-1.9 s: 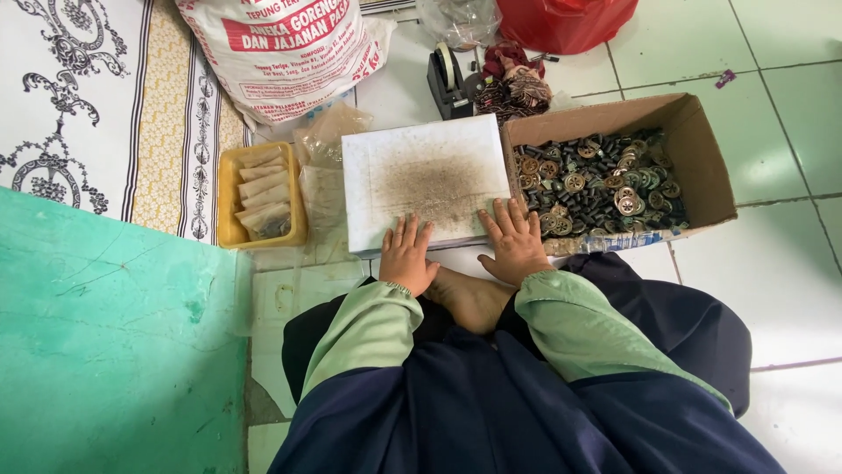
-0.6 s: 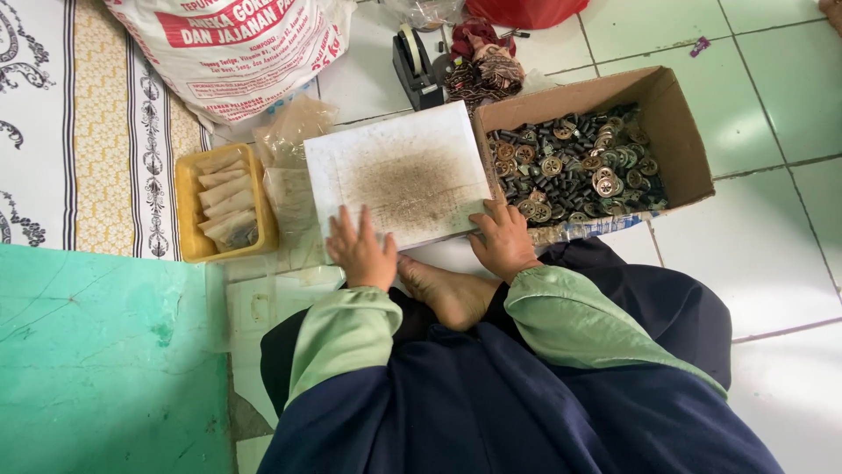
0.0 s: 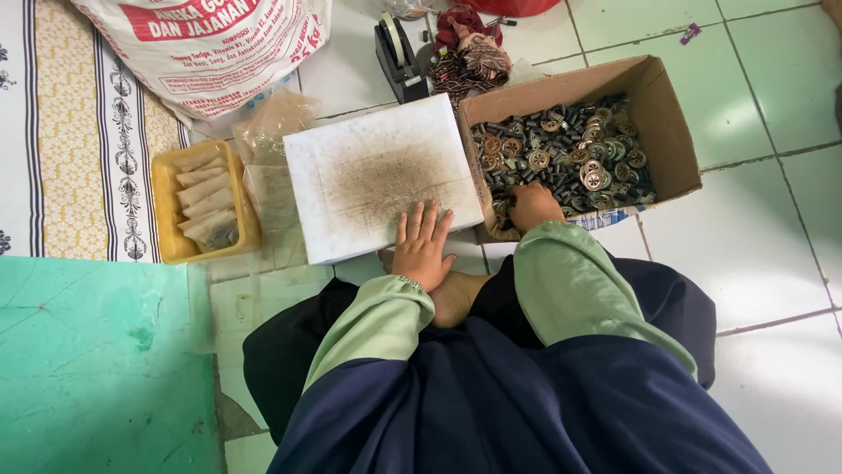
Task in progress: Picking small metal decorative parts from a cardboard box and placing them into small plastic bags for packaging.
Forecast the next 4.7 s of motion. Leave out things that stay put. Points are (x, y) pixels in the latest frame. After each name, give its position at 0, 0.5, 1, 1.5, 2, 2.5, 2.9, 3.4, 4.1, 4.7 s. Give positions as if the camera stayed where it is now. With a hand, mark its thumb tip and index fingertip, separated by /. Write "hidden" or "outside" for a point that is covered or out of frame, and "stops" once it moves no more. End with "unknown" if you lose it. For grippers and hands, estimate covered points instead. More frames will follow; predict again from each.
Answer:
round metal ornament: hidden hidden hidden (508, 186) (426, 180) (441, 191) (428, 186) stops
left hand: (454, 255)/(451, 212) (491, 249)/(495, 220) (483, 250)/(495, 221) (491, 251)/(498, 213) (429, 213)/(420, 188) (450, 220)/(444, 193) (528, 239)/(523, 217) (517, 250)/(514, 219) (520, 254)/(516, 223) (520, 257)/(519, 224)
right hand: (512, 209)/(513, 193) (508, 213)/(510, 198) (508, 213)/(509, 200) (515, 185)/(512, 174) (429, 185)/(429, 173) (448, 195)/(443, 189) (548, 194)/(543, 188) (524, 216)/(524, 204) (530, 212)/(530, 197) (535, 211)/(527, 199)

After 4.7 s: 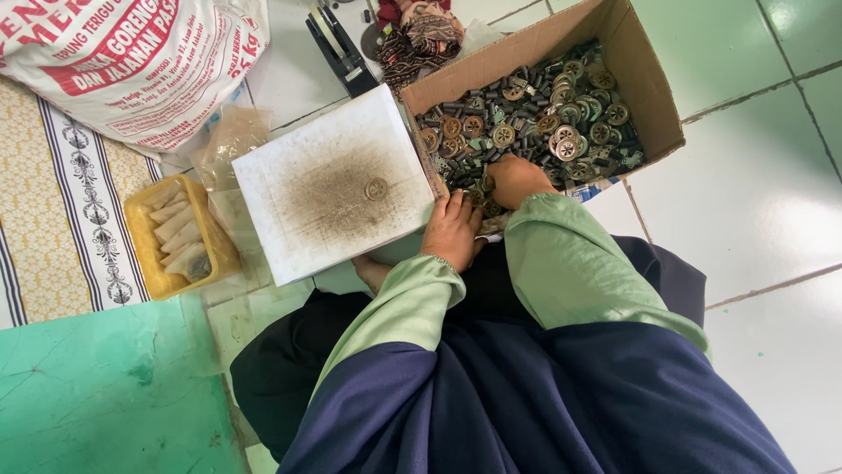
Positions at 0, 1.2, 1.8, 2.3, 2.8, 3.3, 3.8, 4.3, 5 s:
round metal ornament: (376, 190) (376, 190) (376, 190) (376, 190) (376, 190) (366, 170) (363, 174) stops
round metal ornament: (488, 186) (374, 189) (371, 198) stops
left hand: (486, 242)/(481, 208) (384, 225)/(367, 196) (488, 218)/(482, 189) (513, 217)/(493, 198) (424, 220)/(420, 199) (398, 225)/(382, 193) (395, 227)/(383, 197) (417, 246)/(404, 217) (500, 224)/(495, 196)
right hand: (499, 189)/(490, 176) (380, 196)/(381, 182) (556, 141)/(555, 128) (567, 150)/(570, 132) (531, 128)/(530, 118) (375, 168)/(367, 154) (374, 170)/(366, 156) (404, 206)/(394, 193) (570, 140)/(576, 128)

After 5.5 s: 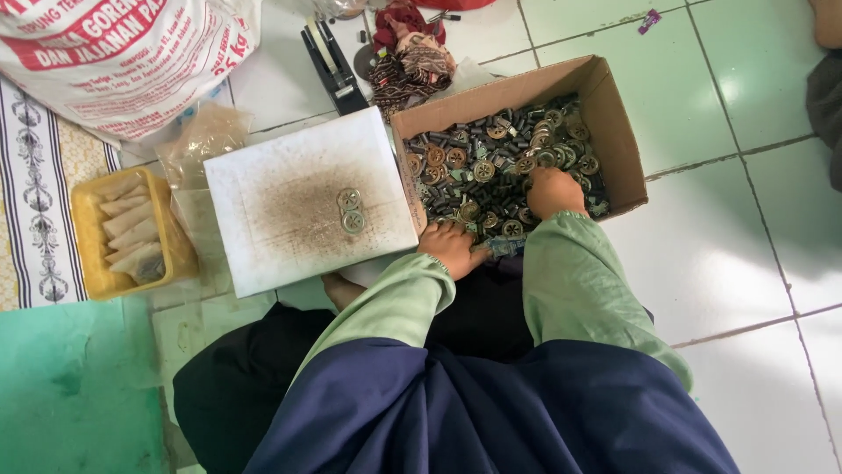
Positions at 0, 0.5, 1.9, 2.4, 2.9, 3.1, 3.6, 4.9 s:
round metal ornament: hidden (459, 207) (351, 244) stops
round metal ornament: hidden hidden hidden hidden hidden (474, 207) (355, 198) (352, 201)
left hand: (488, 249)/(469, 238) (459, 258)/(455, 241) (435, 268)/(437, 246) (492, 237)/(496, 225) (496, 234)/(486, 220) (473, 222)/(475, 202) (356, 235)/(347, 206) (471, 247)/(469, 231)
right hand: (539, 187)/(535, 179) (474, 205)/(468, 195) (473, 223)/(471, 205) (498, 220)/(521, 233) (499, 213)/(497, 201) (485, 207)/(478, 194) (365, 204)/(360, 191) (510, 209)/(507, 195)

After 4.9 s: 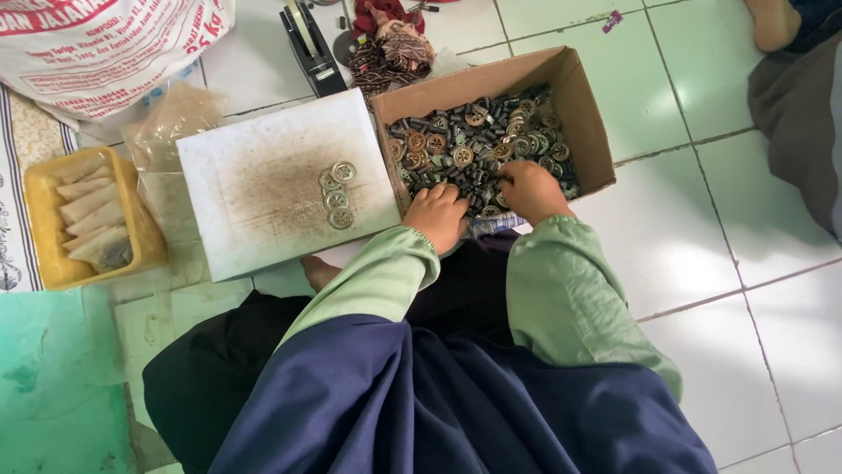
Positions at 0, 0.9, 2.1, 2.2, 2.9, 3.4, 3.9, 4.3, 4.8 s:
round metal ornament: hidden hidden (448, 202) (445, 207) (453, 201) (457, 193) (352, 188) (358, 187) (358, 192)
left hand: (467, 220)/(464, 206) (471, 223)/(458, 208) (434, 220)/(434, 199) (437, 218)/(435, 197) (440, 205)/(439, 202) (434, 204)/(428, 184) (346, 217)/(342, 196) (358, 221)/(352, 203) (426, 220)/(424, 203)
right hand: (503, 183)/(499, 171) (511, 178)/(514, 171) (464, 196)/(463, 191) (460, 202)/(461, 196) (470, 197)/(472, 185) (469, 192)/(472, 178) (362, 191)/(358, 179) (364, 190)/(361, 176) (468, 186)/(463, 175)

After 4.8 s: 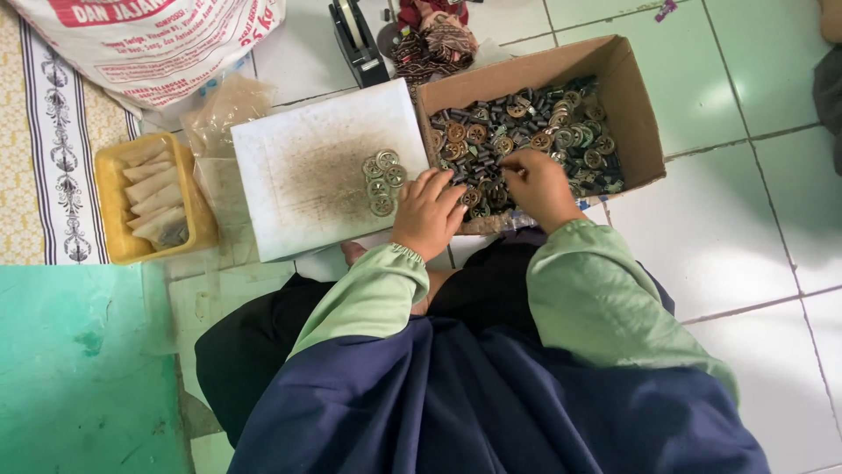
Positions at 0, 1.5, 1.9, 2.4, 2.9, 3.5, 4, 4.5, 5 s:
round metal ornament: hidden hidden hidden hidden hidden (477, 203) (409, 204) (402, 204) (400, 205)
left hand: (464, 205)/(462, 188) (395, 224)/(398, 203) (393, 223)/(395, 200) (451, 235)/(449, 229) (475, 236)/(475, 222) (474, 226)/(475, 215) (402, 236)/(407, 214) (399, 243)/(396, 211) (466, 249)/(468, 216)
right hand: (508, 174)/(503, 162) (411, 192)/(411, 187) (405, 190)/(410, 175) (476, 193)/(473, 181) (481, 196)/(484, 188) (480, 201)/(481, 198) (418, 204)/(418, 200) (406, 205)/(411, 193) (486, 193)/(485, 184)

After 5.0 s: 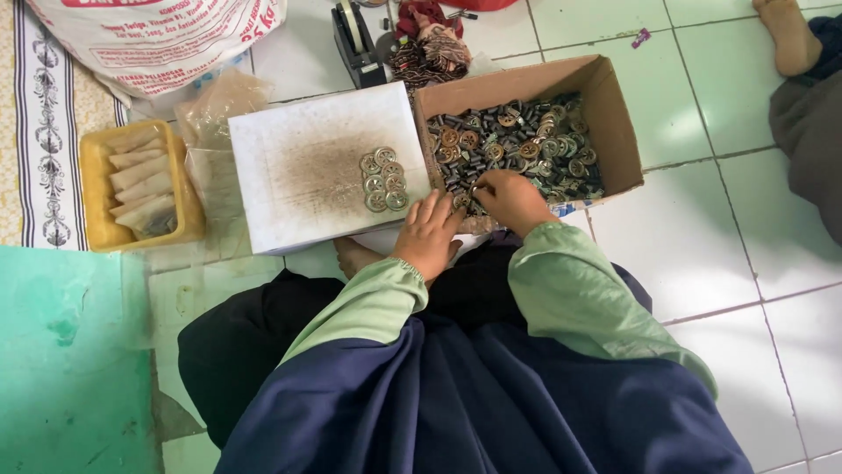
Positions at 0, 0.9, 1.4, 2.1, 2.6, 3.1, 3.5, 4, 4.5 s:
round metal ornament: hidden hidden hidden (453, 174) (370, 155) (359, 152) stops
left hand: (458, 243)/(462, 211) (474, 253)/(475, 229) (474, 252)/(476, 226) (417, 223)/(422, 202) (365, 180)/(359, 159) (358, 174)/(358, 154) (350, 186)/(349, 165) (365, 253)/(362, 224) (309, 258)/(306, 234)
right hand: (480, 189)/(478, 181) (461, 196)/(470, 189) (463, 199)/(470, 195) (465, 176)/(470, 173) (388, 152)/(390, 140) (383, 140)/(382, 133) (408, 163)/(408, 157) (400, 208)/(402, 200) (421, 201)/(420, 194)

